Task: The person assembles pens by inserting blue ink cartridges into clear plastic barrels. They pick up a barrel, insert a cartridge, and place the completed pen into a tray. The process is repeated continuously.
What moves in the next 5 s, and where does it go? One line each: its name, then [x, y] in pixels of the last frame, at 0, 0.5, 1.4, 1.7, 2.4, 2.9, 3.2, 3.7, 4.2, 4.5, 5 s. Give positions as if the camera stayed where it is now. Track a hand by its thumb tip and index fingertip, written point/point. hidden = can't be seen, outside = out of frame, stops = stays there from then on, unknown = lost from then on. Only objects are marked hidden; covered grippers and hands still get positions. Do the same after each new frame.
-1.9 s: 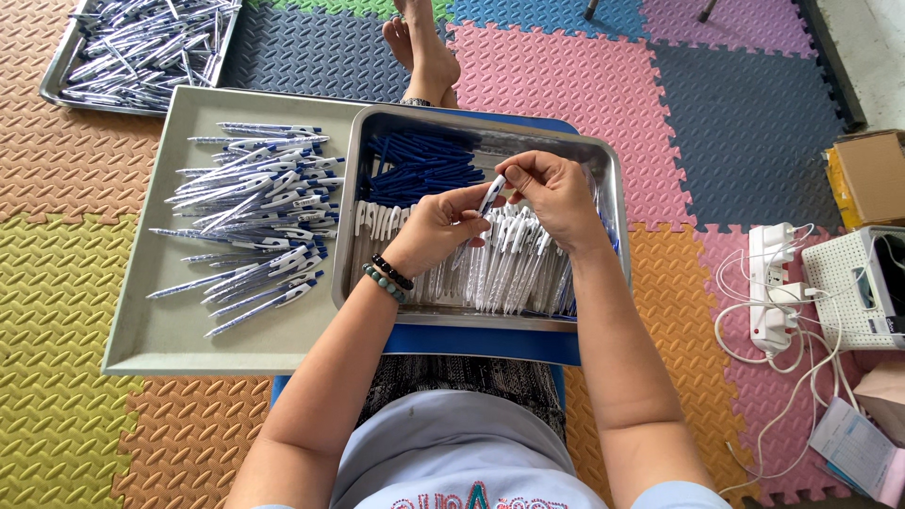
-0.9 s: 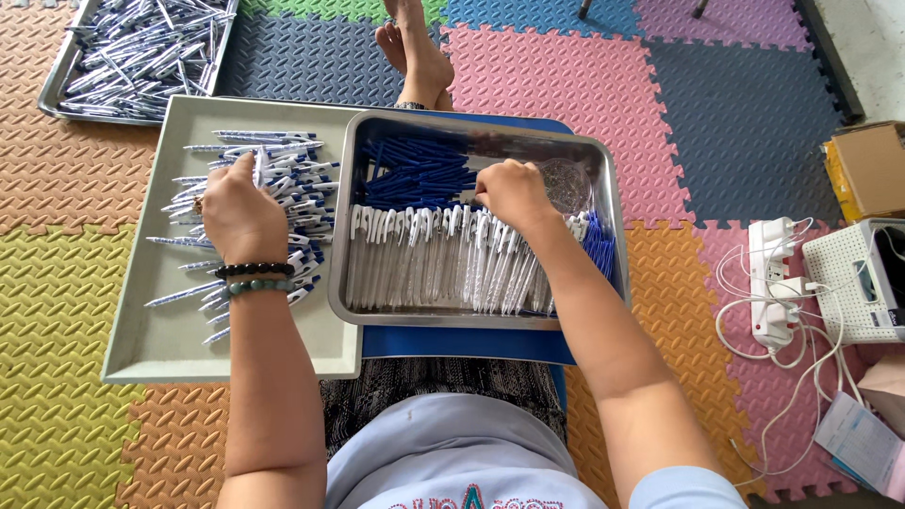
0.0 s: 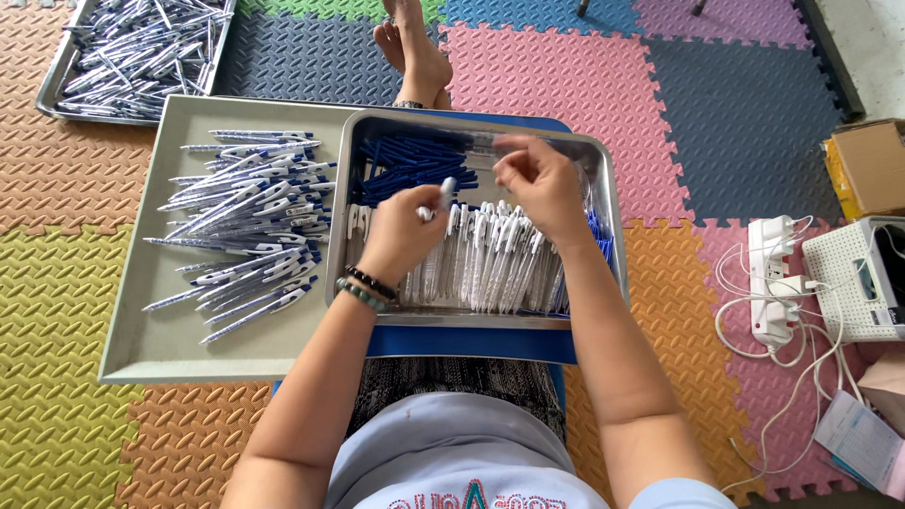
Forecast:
clear pen barrel with white clip: [444, 197] [475, 196] [474, 198] [474, 201] [479, 204] [480, 205] [486, 209] [495, 217] [494, 215] [482, 202] [410, 170]
thin blue ink cartridge: hidden hidden hidden hidden hidden hidden [594, 226] [548, 170] [504, 199] hidden hidden
pile of dark blue pen plungers: [412, 167] [412, 167] [412, 167] [412, 167] [412, 167] [412, 167] [412, 167] [412, 167] [412, 167] [412, 167] [431, 155]
left hand: [445, 215]/[446, 191] [477, 215]/[475, 178] [471, 218]/[471, 163] [476, 220]/[474, 173] [477, 222]/[473, 173] [475, 223]/[475, 183] [487, 224]/[487, 199] [493, 234]/[495, 208] [494, 233]/[496, 206] [487, 220]/[487, 191] [421, 184]/[408, 159]
right hand: [497, 168]/[493, 143] [483, 170]/[489, 152] [575, 194]/[582, 181] [610, 208]/[615, 199] [601, 232]/[602, 229] [585, 258]/[593, 263] [593, 232]/[602, 227] [569, 151]/[596, 135] [510, 184]/[517, 176] [511, 165]/[513, 162] [384, 186]/[371, 166]

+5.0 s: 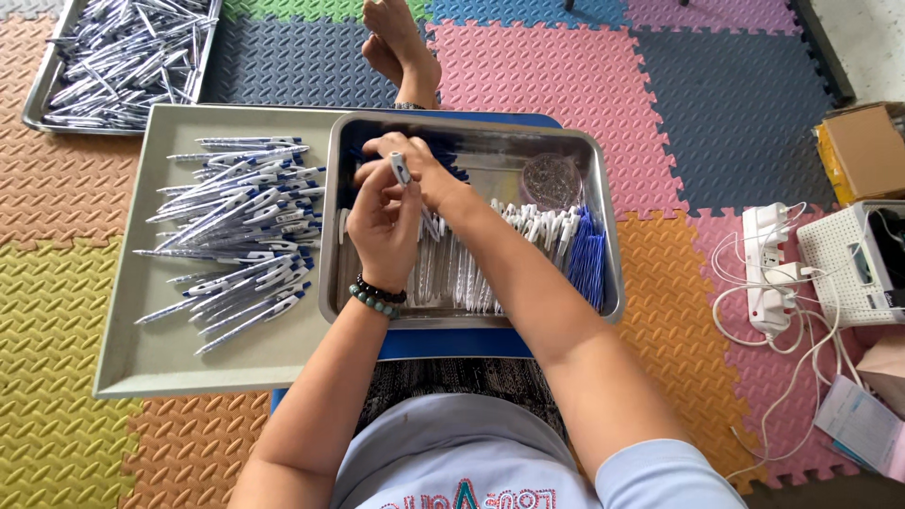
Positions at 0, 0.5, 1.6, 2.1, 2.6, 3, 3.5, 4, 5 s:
clear pen barrel with white clip: [400, 171] [404, 164] [466, 199] [471, 200] [474, 201] [470, 198] [468, 195] [463, 198] [471, 193]
dark blue pen plunger: hidden hidden [488, 184] [489, 174] [488, 175] [481, 174] [472, 172] [461, 178] [486, 171]
pile of dark blue pen plungers: [421, 156] [427, 177] [403, 176] stops
left hand: [412, 185]/[397, 161] [417, 178]/[405, 156] [464, 211]/[467, 185] [471, 215]/[473, 188] [476, 215]/[476, 190] [475, 213]/[472, 186] [473, 210]/[468, 179] [476, 217]/[469, 190] [466, 217]/[468, 176]
right hand: [376, 188]/[362, 168] [443, 173]/[446, 166] [495, 180]/[496, 176] [494, 163]/[502, 150] [489, 163]/[492, 149] [482, 160]/[484, 148] [471, 155]/[468, 143] [451, 160]/[446, 149] [488, 161]/[488, 156]

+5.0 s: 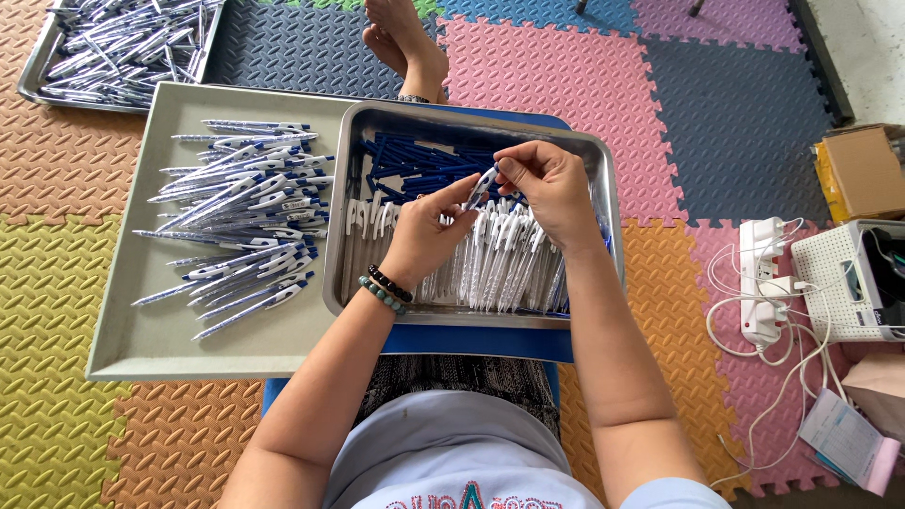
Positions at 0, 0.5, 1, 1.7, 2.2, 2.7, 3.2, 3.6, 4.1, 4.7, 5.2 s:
clear pen barrel with white clip: [479, 189] [479, 190] [482, 194] [484, 198] [298, 154] [233, 226] stops
clear pen barrel with white clip: hidden hidden hidden hidden hidden hidden hidden [475, 186] [480, 191] [489, 194] [494, 196]
left hand: [471, 214]/[476, 173] [470, 214]/[475, 176] [472, 216]/[477, 183] [474, 221]/[481, 189] [301, 170]/[299, 139] [394, 199]/[393, 185] [414, 237]/[406, 227] [476, 212]/[471, 196] [480, 211]/[476, 196] [486, 215]/[489, 197] [490, 218]/[492, 196]
right hand: [498, 158]/[498, 154] [496, 165]/[493, 160] [498, 167]/[501, 173] [499, 167]/[507, 180] [547, 179]/[550, 174] [525, 185]/[523, 181] [564, 191]/[563, 183] [560, 188]/[562, 185] [562, 176]/[559, 161] [528, 157]/[544, 147] [504, 176]/[510, 170]

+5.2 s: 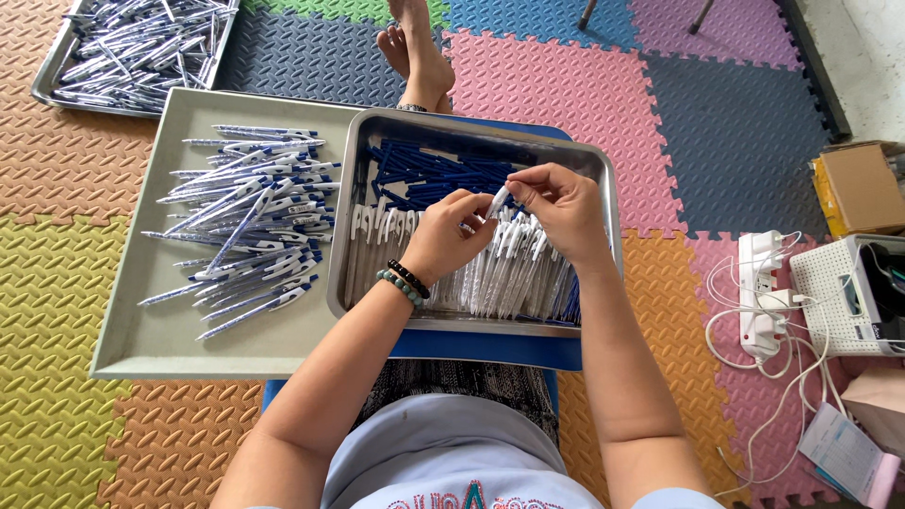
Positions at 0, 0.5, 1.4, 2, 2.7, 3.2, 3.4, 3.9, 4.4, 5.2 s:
thin blue ink cartridge: hidden hidden [595, 169] [523, 178] hidden hidden hidden hidden hidden hidden
dark blue pen plunger: hidden hidden hidden hidden hidden [517, 184] [529, 165] [514, 169] [509, 177] [501, 180]
right hand: [507, 184]/[513, 178] [600, 246]/[602, 245] [641, 148]/[640, 148] [541, 155]/[543, 156] [532, 202]/[532, 201] [500, 194]/[508, 183] [521, 166]/[537, 148] [510, 167]/[523, 151] [513, 167]/[510, 154] [505, 174]/[496, 161]

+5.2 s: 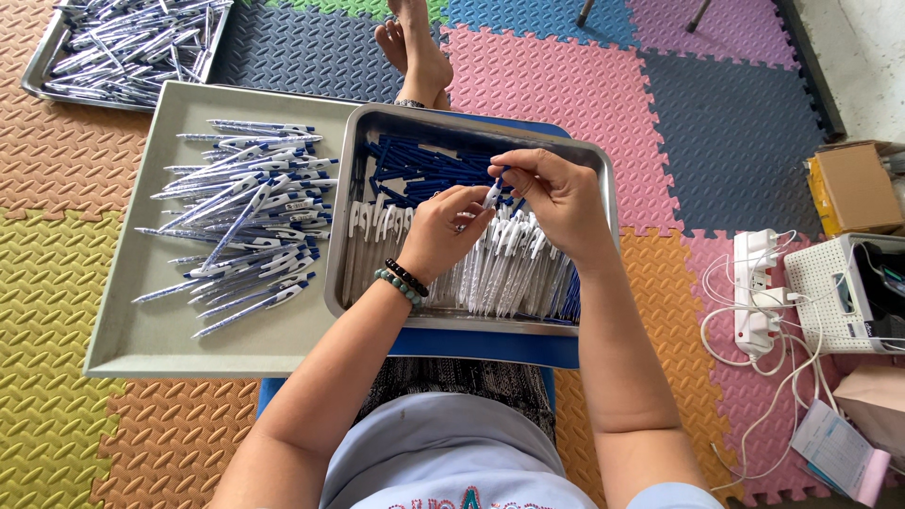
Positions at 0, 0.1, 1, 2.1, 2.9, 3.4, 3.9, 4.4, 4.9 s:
right hand: [505, 170]/[496, 157] [506, 172]/[494, 160] [494, 175]/[485, 166] [514, 164]/[512, 165] [522, 167]/[519, 168] [516, 166]/[517, 170] [515, 170]/[516, 171] [514, 170]/[518, 177] [518, 166]/[519, 180]

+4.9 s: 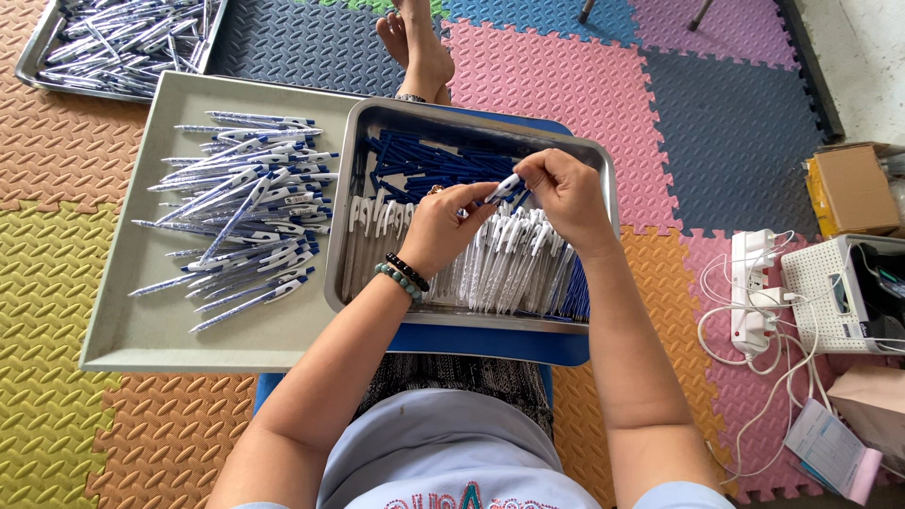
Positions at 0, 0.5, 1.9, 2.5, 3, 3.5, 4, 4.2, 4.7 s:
clear pen barrel with white clip: [501, 189] [310, 148] [226, 263] stops
clear pen barrel with white clip: hidden hidden hidden [447, 226] [494, 204] [499, 205] [497, 202] [488, 191] [493, 191]
left hand: [490, 207]/[495, 186] [310, 171]/[309, 144] [436, 258]/[424, 241] [457, 253]/[436, 246] [485, 221]/[487, 206] [487, 227]/[490, 214] [486, 224]/[489, 211] [483, 217]/[488, 197] [484, 226]/[486, 170]
right hand: [520, 163]/[521, 176] [572, 189]/[573, 183] [557, 174]/[561, 165] [534, 177]/[544, 169] [521, 171]/[532, 163] [522, 185]/[530, 181] [565, 192]/[566, 184] [598, 226]/[599, 222] [593, 243]/[599, 231]

